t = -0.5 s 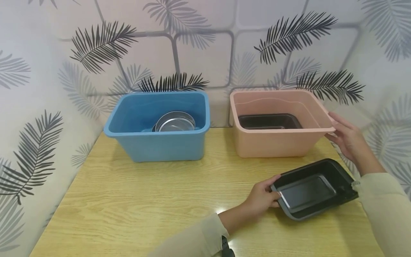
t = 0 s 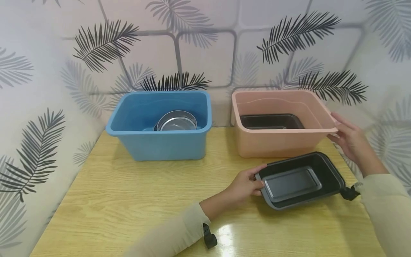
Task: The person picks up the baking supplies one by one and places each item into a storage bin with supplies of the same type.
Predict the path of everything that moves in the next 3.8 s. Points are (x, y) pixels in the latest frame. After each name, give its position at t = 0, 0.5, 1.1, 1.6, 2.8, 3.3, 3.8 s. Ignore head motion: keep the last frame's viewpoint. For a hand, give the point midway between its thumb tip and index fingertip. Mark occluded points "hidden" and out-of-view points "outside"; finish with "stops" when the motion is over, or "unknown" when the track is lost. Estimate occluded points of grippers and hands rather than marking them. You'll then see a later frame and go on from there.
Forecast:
black rectangular loaf pan: (299, 181) (291, 179) (290, 161) (288, 133) (280, 110) (277, 114) (276, 116)
left hand: (263, 171) (254, 163) (250, 144) (248, 121) (251, 100) (255, 104) (256, 107)

